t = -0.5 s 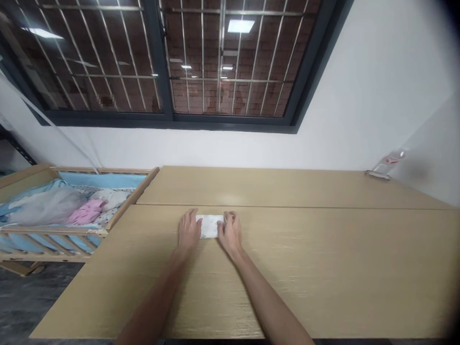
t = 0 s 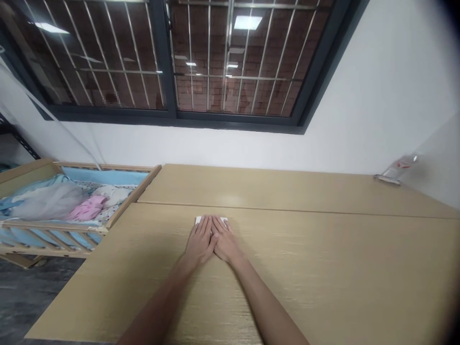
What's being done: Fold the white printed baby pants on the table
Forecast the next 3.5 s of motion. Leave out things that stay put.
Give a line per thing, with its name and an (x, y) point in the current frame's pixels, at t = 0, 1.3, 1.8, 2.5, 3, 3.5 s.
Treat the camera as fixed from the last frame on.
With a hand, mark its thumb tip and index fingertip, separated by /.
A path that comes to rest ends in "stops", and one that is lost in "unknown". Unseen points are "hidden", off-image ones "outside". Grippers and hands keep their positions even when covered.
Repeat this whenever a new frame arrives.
white printed baby pants: (211, 227) (214, 224) (218, 235) (218, 239) stops
left hand: (216, 234)/(212, 217) (201, 224)/(203, 221) (209, 241)/(203, 235) (232, 269)/(223, 249) (231, 269)/(223, 249) (223, 259)/(218, 246)
right hand: (212, 235)/(208, 219) (226, 225)/(225, 215) (220, 215)/(223, 205) (205, 250)/(194, 235) (212, 240)/(203, 226) (214, 223)/(213, 208)

